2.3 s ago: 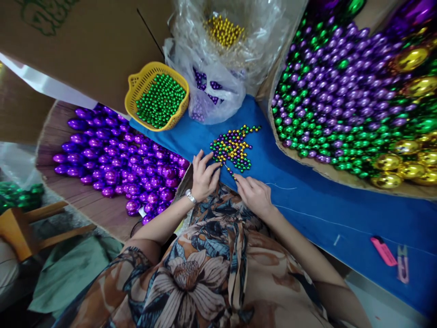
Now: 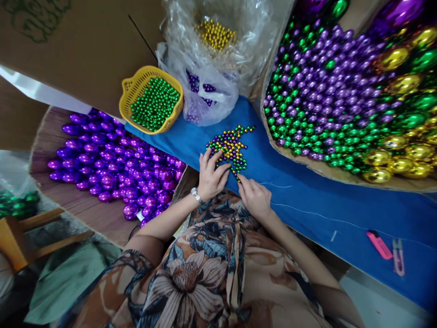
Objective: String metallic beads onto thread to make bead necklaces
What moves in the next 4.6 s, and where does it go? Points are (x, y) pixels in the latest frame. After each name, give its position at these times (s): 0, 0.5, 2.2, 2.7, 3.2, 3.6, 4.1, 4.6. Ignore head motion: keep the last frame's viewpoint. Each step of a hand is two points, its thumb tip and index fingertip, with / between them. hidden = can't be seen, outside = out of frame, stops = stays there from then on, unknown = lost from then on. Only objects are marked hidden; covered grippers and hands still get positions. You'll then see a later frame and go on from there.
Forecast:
long beading needle: (236, 175) (239, 177) hidden (265, 182) (237, 175) (234, 174) (224, 174) (223, 171)
white thread with strung beads: (307, 212) (309, 214) hidden (337, 225) (316, 219) (311, 216) (307, 217) (306, 216)
left hand: (227, 171)/(230, 165) (229, 164)/(227, 161) (319, 242)/(315, 235) (266, 218)/(260, 213) (219, 174)/(220, 169) (218, 172)/(218, 167) (214, 172)/(216, 165) (213, 172)/(215, 166)

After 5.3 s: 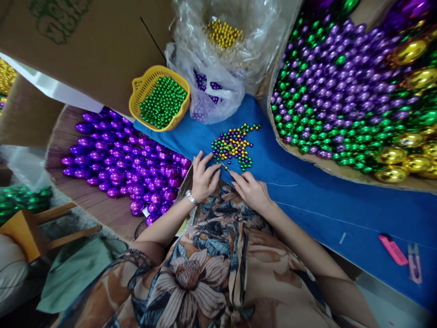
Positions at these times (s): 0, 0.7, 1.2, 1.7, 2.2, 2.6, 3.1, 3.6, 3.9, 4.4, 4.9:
long beading needle: (227, 169) (223, 169) (223, 169) (225, 168) (225, 168) (226, 168) (234, 172) (233, 169) (232, 168) (235, 175) (241, 180)
white thread with strung beads: (313, 214) (312, 214) (312, 214) (312, 213) (312, 213) (313, 213) (314, 212) (314, 212) (315, 212) (317, 213) (326, 217)
left hand: (218, 171)/(220, 165) (215, 169)/(216, 162) (215, 169)/(216, 162) (215, 169)/(215, 163) (216, 169)/(217, 163) (217, 169)/(219, 163) (226, 171)/(229, 162) (225, 169)/(227, 161) (224, 169)/(227, 161) (225, 167)/(226, 159) (234, 171)/(228, 168)
right hand: (234, 183)/(229, 173) (230, 183)/(226, 173) (231, 184)/(226, 174) (231, 183)/(227, 172) (232, 183)/(229, 173) (233, 183)/(229, 173) (239, 186)/(236, 174) (239, 184)/(236, 173) (239, 183)/(236, 172) (237, 185)/(238, 169) (243, 189)/(244, 174)

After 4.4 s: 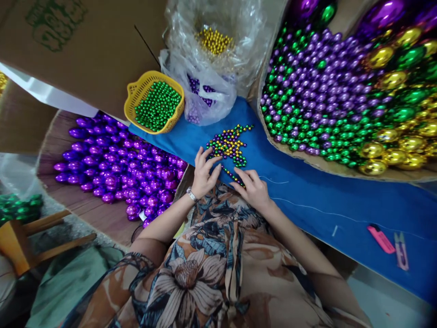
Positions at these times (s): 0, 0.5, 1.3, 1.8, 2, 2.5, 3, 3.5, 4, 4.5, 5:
long beading needle: (231, 175) (237, 178) (229, 167) (245, 173) (249, 170) (261, 156) (253, 163) (241, 170) (237, 178) (239, 174) (240, 172)
white thread with strung beads: (309, 207) (317, 210) (332, 208) (323, 202) (324, 200) (322, 201) (312, 204) (322, 202) stops
left hand: (220, 167)/(222, 159) (229, 170)/(224, 168) (220, 159)/(213, 165) (233, 163)/(229, 141) (236, 178)/(237, 154) (247, 175)/(256, 163) (242, 162)/(244, 148) (233, 179)/(227, 154) (227, 179)/(231, 170) (230, 177)/(233, 168) (230, 174)/(235, 166)
right hand: (233, 184)/(234, 169) (239, 188)/(239, 173) (287, 190)/(290, 181) (250, 180)/(248, 175) (254, 180)/(252, 175) (266, 170)/(264, 166) (258, 178)/(258, 171) (248, 185)/(243, 174) (249, 192)/(240, 182) (248, 188)/(242, 177) (248, 185)/(242, 176)

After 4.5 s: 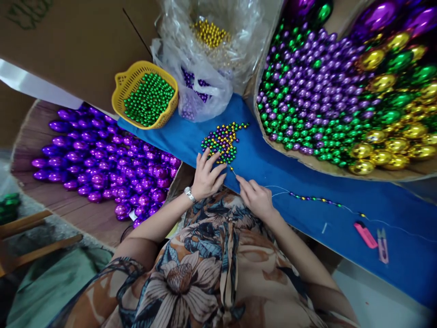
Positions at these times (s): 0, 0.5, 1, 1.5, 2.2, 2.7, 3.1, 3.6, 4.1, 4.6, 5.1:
left hand: (224, 176)/(227, 166) (225, 172)/(229, 164) (227, 174)/(230, 164) (216, 176)/(220, 169) (219, 175)/(222, 167) (219, 173)/(224, 165) (219, 173)/(224, 165) (220, 171)/(223, 161) (222, 170)/(225, 161) (223, 164)/(225, 155) (223, 164)/(225, 155)
right hand: (242, 186)/(236, 176) (242, 184)/(237, 175) (241, 182)/(236, 173) (240, 190)/(233, 182) (241, 187)/(235, 178) (240, 185)/(234, 177) (240, 186)/(234, 178) (240, 184)/(235, 174) (235, 179)/(233, 169) stops

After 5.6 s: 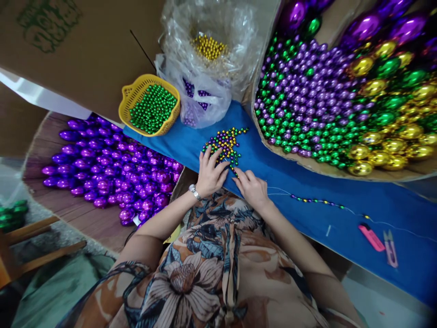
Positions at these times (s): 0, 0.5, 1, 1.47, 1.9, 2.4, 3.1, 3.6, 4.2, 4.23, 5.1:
left hand: (226, 170)/(228, 162) (219, 174)/(223, 168) (218, 173)/(221, 166) (221, 175)/(223, 169) (222, 169)/(224, 161) (217, 170)/(218, 163) (217, 171)/(221, 164) (217, 172)/(220, 166) (221, 173)/(223, 167) (221, 172)/(224, 167) (227, 167)/(224, 169)
right hand: (235, 179)/(235, 168) (238, 189)/(237, 180) (236, 189)/(233, 180) (234, 186)/(232, 176) (237, 184)/(236, 174) (235, 184)/(235, 174) (235, 185)/(234, 175) (235, 186)/(233, 177) (231, 185)/(232, 173) (231, 185)/(232, 173) (231, 182)/(233, 166)

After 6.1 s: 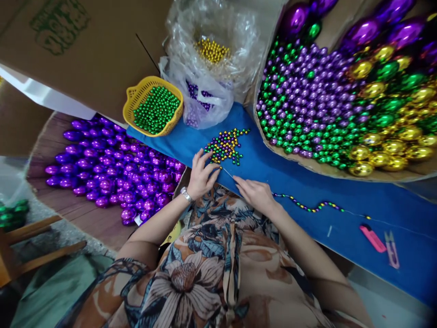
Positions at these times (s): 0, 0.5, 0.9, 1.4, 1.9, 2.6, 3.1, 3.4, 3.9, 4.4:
left hand: (218, 171)/(219, 168) (216, 172)/(220, 167) (217, 174)/(220, 169) (210, 170)/(213, 165) (214, 173)/(217, 169) (217, 164)/(219, 157) stops
right hand: (239, 186)/(234, 178) (236, 185)/(230, 177) (233, 183)/(227, 175) (230, 184)/(224, 176) (229, 182)/(223, 172) (233, 178)/(228, 170) stops

